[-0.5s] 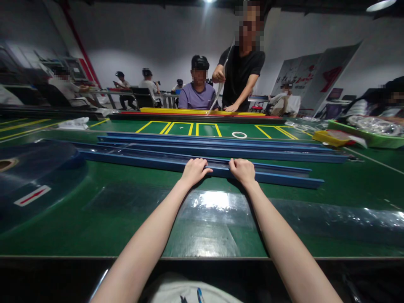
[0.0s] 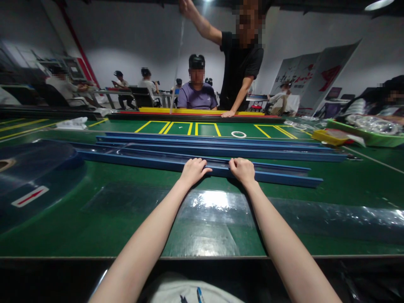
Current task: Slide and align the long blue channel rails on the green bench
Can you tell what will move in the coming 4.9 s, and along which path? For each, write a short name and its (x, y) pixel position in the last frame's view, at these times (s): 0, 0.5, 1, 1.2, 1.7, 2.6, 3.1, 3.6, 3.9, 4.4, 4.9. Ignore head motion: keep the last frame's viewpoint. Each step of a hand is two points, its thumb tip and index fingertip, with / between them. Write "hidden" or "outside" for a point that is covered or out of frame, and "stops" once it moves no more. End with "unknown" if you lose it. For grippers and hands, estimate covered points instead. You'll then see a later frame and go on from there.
long blue channel rail: (184, 162) (184, 162) (184, 163) (184, 162) (185, 162) (199, 165) stops
right hand: (232, 160)/(233, 166) (229, 162)/(231, 169) (229, 162)/(231, 169) (228, 162)/(231, 169) (232, 161)/(234, 168) (246, 162)/(248, 169) (234, 160)/(237, 167) (228, 163)/(230, 169) (226, 162)/(229, 169) (228, 161)/(229, 167) (230, 161)/(232, 169)

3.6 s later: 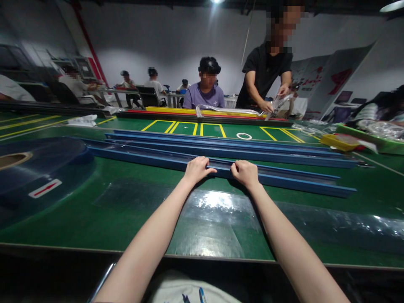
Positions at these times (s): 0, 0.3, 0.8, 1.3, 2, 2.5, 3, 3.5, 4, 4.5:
long blue channel rail: (205, 165) (205, 165) (205, 164) (206, 165) (220, 168) stops
right hand: (234, 164)/(236, 170) (232, 164)/(235, 171) (234, 162)/(235, 169) (235, 162)/(237, 170) (254, 164)/(254, 172) (252, 163)/(253, 170) (245, 161)/(245, 169) (245, 162)/(245, 169) (242, 162)/(243, 169) (237, 161)/(238, 168)

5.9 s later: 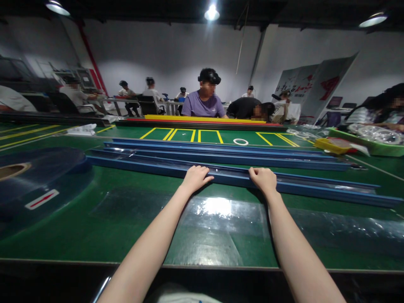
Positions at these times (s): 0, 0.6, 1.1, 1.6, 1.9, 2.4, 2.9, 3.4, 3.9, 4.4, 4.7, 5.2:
long blue channel rail: (235, 177) (235, 177) (235, 177) (236, 177) (235, 177) (235, 178) (236, 177) (236, 177) (236, 178) (236, 178) (237, 178) (251, 179)
right hand: (251, 169)/(251, 175) (249, 168)/(249, 174) (231, 170)/(233, 178) (229, 170)/(232, 180) (229, 170)/(232, 179) (219, 173)/(221, 178) (220, 171)/(223, 175) (226, 168)/(228, 174) (227, 167)/(229, 173) (228, 167)/(229, 173) (228, 167)/(230, 173) (244, 168)/(244, 175)

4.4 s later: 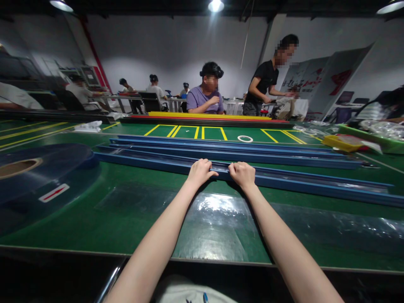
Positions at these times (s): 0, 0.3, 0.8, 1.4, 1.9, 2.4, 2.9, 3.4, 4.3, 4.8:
long blue channel rail: (241, 175) (242, 175) (256, 176) (260, 177) (260, 176) (261, 176) (261, 176) (275, 179) stops
right hand: (233, 164)/(234, 170) (233, 164)/(235, 170) (249, 165)/(249, 172) (256, 166)/(256, 174) (254, 166)/(255, 174) (235, 166)/(238, 173) (233, 164)/(234, 171) (253, 166)/(255, 176) (243, 165)/(245, 174) (237, 165)/(239, 173)

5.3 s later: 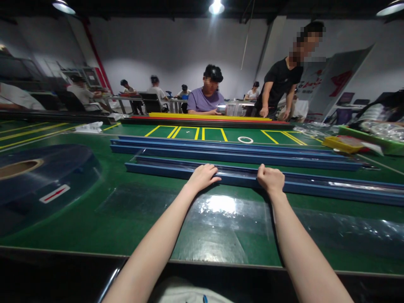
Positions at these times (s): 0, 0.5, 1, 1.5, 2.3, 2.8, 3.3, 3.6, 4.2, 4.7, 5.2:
long blue channel rail: (294, 182) (296, 184) (296, 184) (296, 183) (295, 182) (302, 183) (302, 182) (302, 182) (300, 182) (306, 185) (306, 185)
left hand: (221, 179)/(216, 175) (220, 178)/(218, 176) (220, 178)/(217, 177) (221, 178)/(218, 176) (209, 178)/(201, 174) (208, 178)/(203, 174) (209, 177)/(202, 177) (209, 177)/(201, 177) (209, 178)/(203, 175) (210, 181)/(205, 177) (210, 182)/(205, 178)
right hand: (261, 166)/(261, 174) (261, 166)/(260, 174) (254, 167)/(257, 176) (234, 170)/(237, 176) (233, 165)/(235, 174) (246, 164)/(249, 175) (246, 165)/(247, 175) (241, 166)/(244, 174) (232, 165)/(234, 174) (245, 168)/(247, 178) (242, 169)/(246, 178)

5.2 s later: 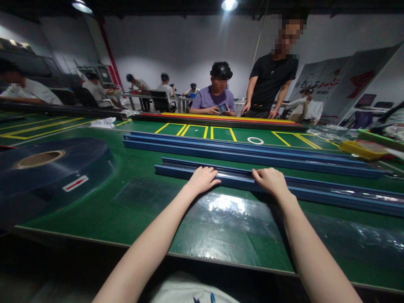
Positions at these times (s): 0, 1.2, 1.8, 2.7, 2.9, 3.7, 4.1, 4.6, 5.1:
long blue channel rail: (325, 191) (329, 192) (331, 194) (325, 203) (325, 203) (297, 197) (292, 197) (284, 194) (287, 194)
left hand: (221, 182)/(215, 177) (221, 181)/(215, 177) (220, 182)/(215, 178) (227, 190)/(221, 186) (224, 182)/(218, 185) (215, 175)/(209, 182) (215, 175)/(210, 181) (207, 175)/(201, 181) (203, 174)/(199, 180)
right hand: (253, 170)/(257, 180) (243, 172)/(243, 173) (235, 183)/(243, 174) (245, 193)/(250, 180) (245, 193)/(250, 179) (234, 191)/(234, 174) (219, 188)/(221, 175) (214, 184)/(222, 178) (215, 184)/(223, 177)

